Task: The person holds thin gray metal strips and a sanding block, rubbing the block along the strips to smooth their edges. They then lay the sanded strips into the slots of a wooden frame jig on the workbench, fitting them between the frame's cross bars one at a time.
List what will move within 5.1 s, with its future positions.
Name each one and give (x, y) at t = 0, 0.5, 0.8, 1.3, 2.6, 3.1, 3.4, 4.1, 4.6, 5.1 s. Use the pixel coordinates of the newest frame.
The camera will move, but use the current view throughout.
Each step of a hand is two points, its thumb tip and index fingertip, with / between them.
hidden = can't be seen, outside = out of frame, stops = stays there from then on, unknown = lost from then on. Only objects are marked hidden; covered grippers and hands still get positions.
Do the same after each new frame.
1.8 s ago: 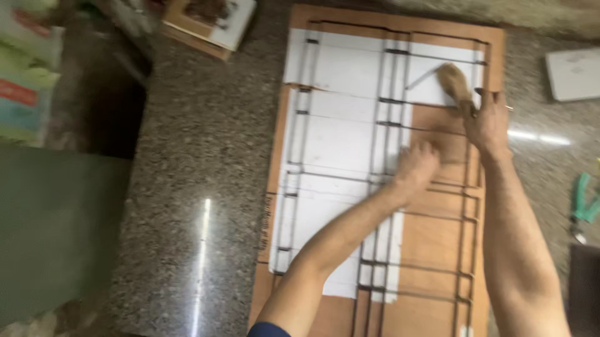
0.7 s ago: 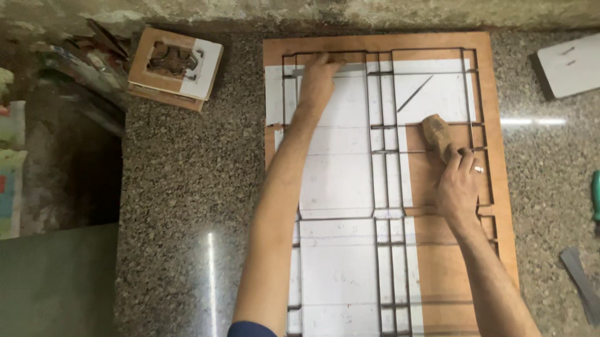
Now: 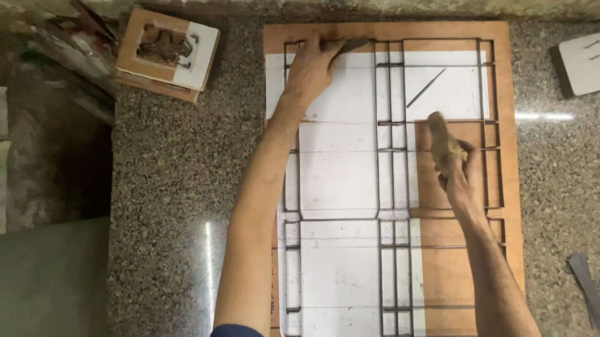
wooden block: (444, 142) (352, 53) (391, 29) (443, 61) (378, 47) (347, 55) (331, 57) (434, 229) outside outside
gray metal strip: (345, 47) (286, 23) (292, 33) (344, 63) (333, 64) (338, 67) stops
gray metal strips bunch: (586, 283) (586, 283) (586, 283) (586, 283) (586, 283) (586, 283) (586, 283) (586, 283) (576, 292) (544, 289)
left hand: (331, 59)/(343, 33) (268, 39)/(267, 24) (273, 49)/(273, 36) (332, 64)/(343, 59) (336, 63)/(334, 26) (279, 88)/(266, 70) (275, 87)/(266, 67) (266, 90)/(250, 59) (539, 262)/(557, 259) (536, 268)/(546, 269)
right hand: (451, 149)/(456, 139) (356, 46)/(359, 37) (404, 49)/(409, 27) (454, 74)/(460, 60) (372, 80)/(386, 53) (348, 82)/(354, 55) (333, 87)/(336, 56) (446, 252)/(452, 230) outside outside

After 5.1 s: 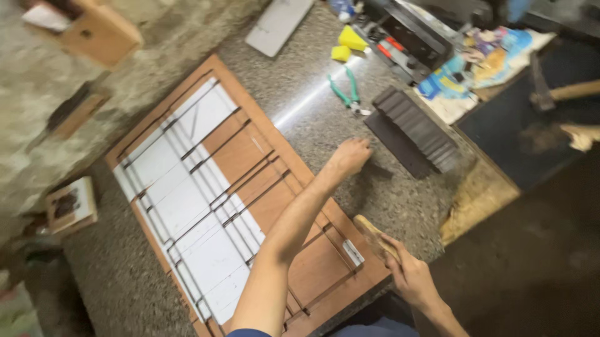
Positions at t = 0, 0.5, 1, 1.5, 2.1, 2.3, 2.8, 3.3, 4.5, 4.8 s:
wooden block: (376, 238) (370, 223) (310, 251) (290, 263) (243, 233) (235, 224) (189, 156) (190, 149) (156, 147) (154, 150)
gray metal strip: (373, 167) (264, 218) (208, 239) (200, 237) (153, 183) (163, 171) (170, 170) (170, 165) (157, 173) (152, 175)
gray metal strip: (373, 167) (269, 215) (225, 229) (221, 246) stops
gray metal strips bunch: (373, 167) (267, 216) (242, 235) stops
left hand: (362, 157)/(368, 153) (267, 224)/(261, 221) (233, 240)/(224, 226) (224, 239)/(224, 227) (178, 183)/(179, 176) (186, 163)/(188, 161) (191, 168)/(195, 163) (193, 164)/(196, 160) (176, 154)/(166, 141) (152, 188)/(139, 184)
right hand: (389, 257)/(387, 236) (387, 233)/(381, 215) (326, 257)/(318, 241) (303, 273)/(301, 256) (251, 238)/(252, 226) (243, 229)/(246, 217) (197, 174)/(198, 154) (202, 161)/(191, 146) (173, 166)/(157, 153) (168, 164)/(156, 152)

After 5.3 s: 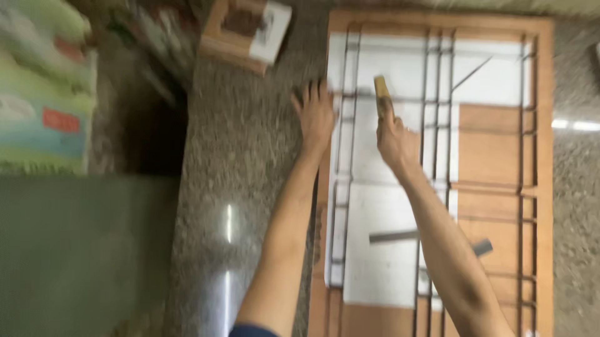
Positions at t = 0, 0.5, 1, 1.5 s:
wooden block: (384, 101) (425, 99) (400, 94) (395, 108)
right hand: (389, 122)/(395, 101) (406, 122)/(415, 106) (389, 122)/(403, 101) (388, 128)/(402, 103)

